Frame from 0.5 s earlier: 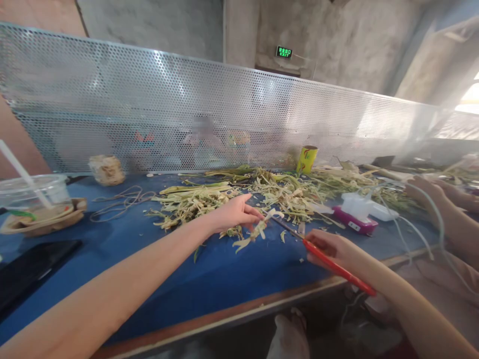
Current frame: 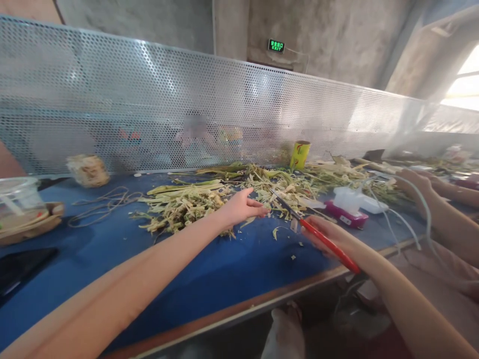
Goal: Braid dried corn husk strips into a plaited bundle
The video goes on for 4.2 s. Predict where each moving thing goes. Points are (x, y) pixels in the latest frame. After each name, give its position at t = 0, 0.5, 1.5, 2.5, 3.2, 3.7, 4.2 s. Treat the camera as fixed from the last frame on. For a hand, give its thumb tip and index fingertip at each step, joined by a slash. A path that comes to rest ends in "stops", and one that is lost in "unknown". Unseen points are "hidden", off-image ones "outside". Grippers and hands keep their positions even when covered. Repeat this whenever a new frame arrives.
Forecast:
scissors with red and yellow handles: (313, 229) (311, 214) (295, 222) (298, 224) (293, 223) (293, 220) (298, 215)
small braided corn husk piece: (268, 205) (269, 200) (261, 197) hidden (263, 195) (269, 192) (269, 188)
left hand: (272, 211)/(252, 187) (277, 206)/(256, 174) (261, 199)/(248, 158) (257, 190)/(252, 153) (264, 195)/(234, 156) (269, 192)/(249, 151) (261, 185)/(261, 150)
right hand: (294, 228)/(306, 233) (300, 208)/(309, 216) (290, 227)/(304, 219) (291, 225)/(305, 226) (287, 228)/(301, 225) (289, 223)/(299, 224) (292, 215)/(306, 216)

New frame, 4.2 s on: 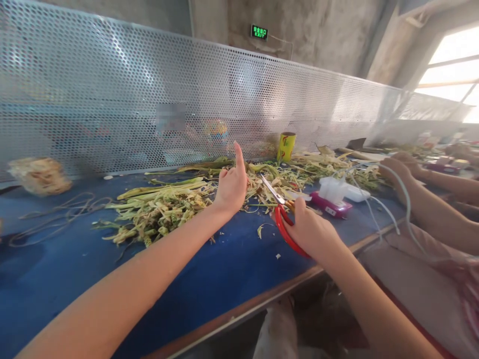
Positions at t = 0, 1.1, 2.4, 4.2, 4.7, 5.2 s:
scissors with red and yellow handles: (283, 211) (291, 205) (290, 223) (320, 224) stops
small braided corn husk piece: (251, 184) (257, 191) (245, 203) (275, 200) stops
left hand: (244, 182)/(239, 144) (253, 190)/(223, 156) (237, 208)/(208, 144) (270, 199)/(242, 137) stops
right hand: (276, 212)/(291, 212) (284, 207)/(296, 210) (283, 220)/(282, 234) (310, 212)/(312, 237) unknown

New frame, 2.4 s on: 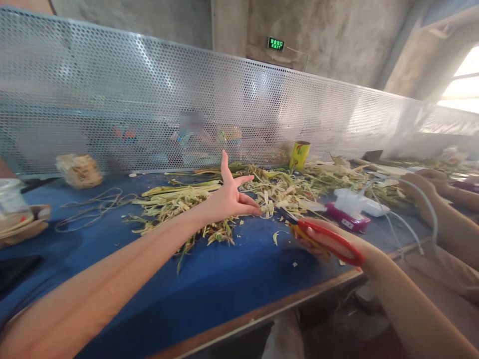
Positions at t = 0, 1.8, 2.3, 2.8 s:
scissors with red and yellow handles: (311, 231) (341, 234) stops
small braided corn husk piece: (266, 207) (296, 207) stops
left hand: (259, 212)/(234, 151) (290, 206)/(265, 146) stops
right hand: (303, 227)/(301, 241) (332, 222)/(332, 247) unknown

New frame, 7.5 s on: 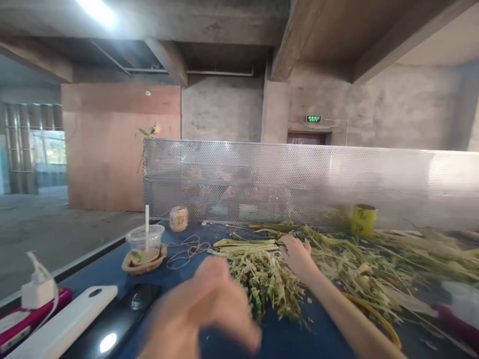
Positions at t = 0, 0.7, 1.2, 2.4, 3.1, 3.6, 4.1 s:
long pale green corn husk: hidden hidden hidden (250, 220) (243, 238) (241, 263) (255, 284)
left hand: (248, 306)/(252, 281) (249, 299)/(240, 302) (251, 301)/(242, 304) (233, 263)/(238, 248) (230, 253)/(234, 247) (246, 267)/(247, 263) (247, 268)/(235, 240)
right hand: (284, 248)/(278, 242) (257, 238)/(257, 235) (257, 243)/(252, 242) (265, 215)/(262, 215) (264, 220)/(262, 224) (239, 251)/(244, 254) (255, 269)/(251, 269)

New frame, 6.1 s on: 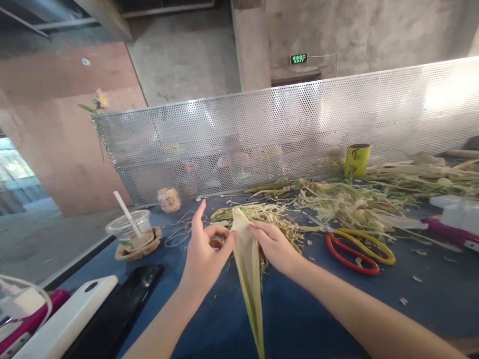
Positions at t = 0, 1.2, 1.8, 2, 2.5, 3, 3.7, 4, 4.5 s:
long pale green corn husk: (249, 274) (247, 282) (247, 283) (249, 289) (245, 290) (251, 286) (263, 278) (263, 278) (257, 278)
left hand: (235, 232)/(207, 201) (242, 236)/(214, 203) (241, 236)/(214, 204) (243, 242)/(211, 201) (240, 244)/(218, 202) (244, 249)/(220, 208) (242, 246)/(221, 212) (242, 248)/(224, 213) (241, 241)/(204, 210)
right hand: (248, 228)/(253, 243) (244, 230)/(246, 235) (242, 232)/(248, 237) (239, 237)/(247, 242) (243, 241)/(248, 252) (246, 230)/(252, 241) (245, 243)/(260, 248) (245, 246)/(258, 252) (244, 245)/(257, 252)

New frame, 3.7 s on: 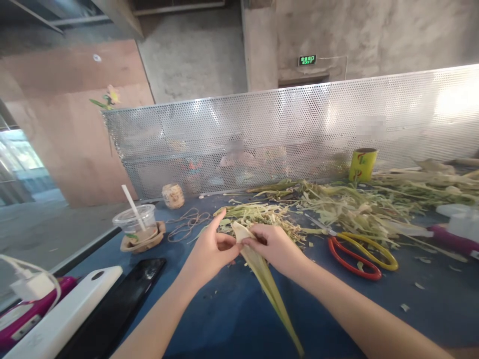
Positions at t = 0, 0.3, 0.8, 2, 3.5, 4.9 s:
long pale green corn husk: (263, 276) (263, 276) (258, 276) (258, 278) (266, 278) (281, 269)
left hand: (244, 244)/(225, 210) (245, 245)/(228, 210) (243, 238)/(208, 207) (240, 238)/(228, 210) (249, 243)/(228, 207) (251, 240)/(229, 215)

